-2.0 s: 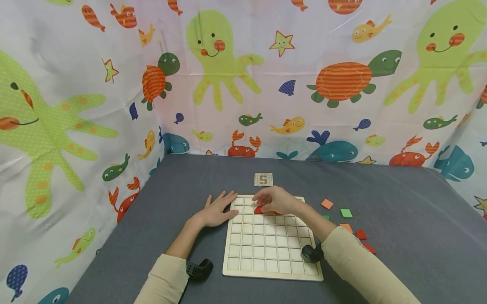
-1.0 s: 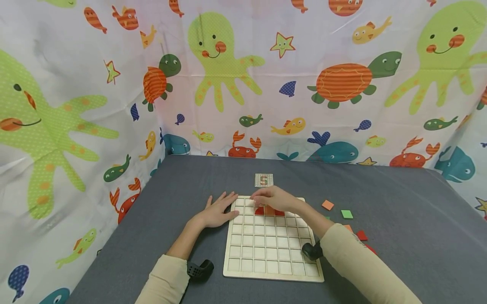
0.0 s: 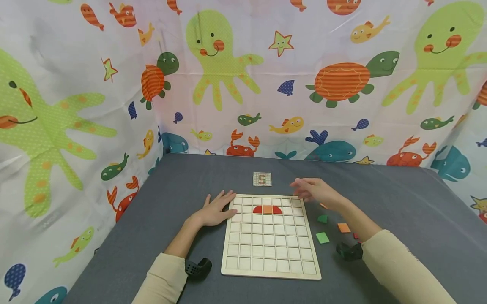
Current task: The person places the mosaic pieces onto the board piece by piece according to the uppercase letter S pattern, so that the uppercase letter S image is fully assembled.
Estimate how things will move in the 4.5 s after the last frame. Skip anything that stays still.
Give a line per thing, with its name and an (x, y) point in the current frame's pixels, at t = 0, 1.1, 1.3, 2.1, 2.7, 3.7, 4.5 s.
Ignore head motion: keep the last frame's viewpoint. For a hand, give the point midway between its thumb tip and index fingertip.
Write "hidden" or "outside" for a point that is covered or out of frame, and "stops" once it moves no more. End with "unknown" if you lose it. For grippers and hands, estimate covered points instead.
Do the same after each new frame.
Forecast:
right hand: (295, 183) (332, 189) (335, 189) (344, 190) (341, 204) stops

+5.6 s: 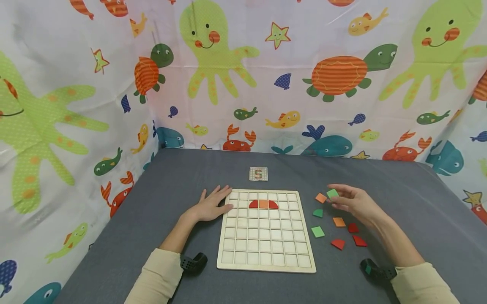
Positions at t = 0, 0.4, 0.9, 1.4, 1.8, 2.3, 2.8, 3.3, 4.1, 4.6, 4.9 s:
light green square tile: (333, 194) (320, 197) (307, 200) (293, 203) (283, 206) (271, 210) (261, 211) (256, 211) stops
right hand: (330, 191) (320, 196) (306, 200) (293, 202) (285, 205) (274, 207) (264, 209) (260, 209) (259, 209) (258, 207) (261, 204)

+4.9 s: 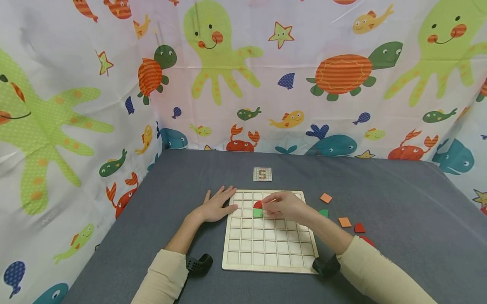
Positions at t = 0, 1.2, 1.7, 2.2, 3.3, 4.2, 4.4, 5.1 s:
right hand: (265, 204) (309, 193) (324, 198) (331, 207) (338, 233) (339, 242) (339, 242) (338, 233)

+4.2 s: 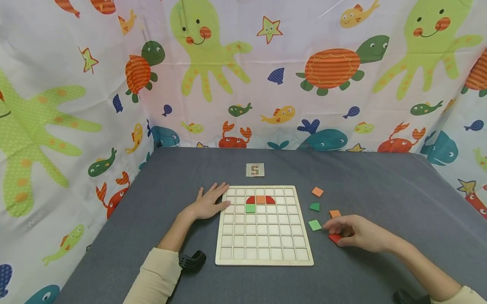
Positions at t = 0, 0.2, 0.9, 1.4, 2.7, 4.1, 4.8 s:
red quarter-circle tile: (335, 238) (336, 238) (334, 228) (326, 221) (294, 222) (262, 218) (253, 218)
right hand: (330, 235) (330, 235) (329, 226) (322, 221) (295, 220) (265, 216) (255, 215)

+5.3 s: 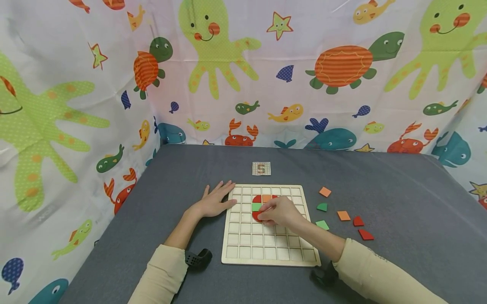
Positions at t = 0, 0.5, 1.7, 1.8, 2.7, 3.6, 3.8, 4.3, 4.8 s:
right hand: (261, 215) (262, 216) (290, 196) (295, 194) (323, 190) (335, 195) (337, 196) (338, 205) (339, 213)

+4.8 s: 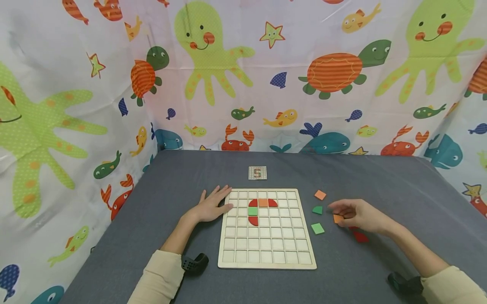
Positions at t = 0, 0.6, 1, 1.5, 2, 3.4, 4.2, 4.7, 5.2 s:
orange square tile: (339, 219) (338, 218) (340, 218) (334, 212) (328, 209) (297, 212) (280, 215) (273, 219) (268, 220)
right hand: (333, 215) (333, 215) (334, 215) (331, 211) (327, 206) (296, 210) (281, 213) (273, 216) (269, 217)

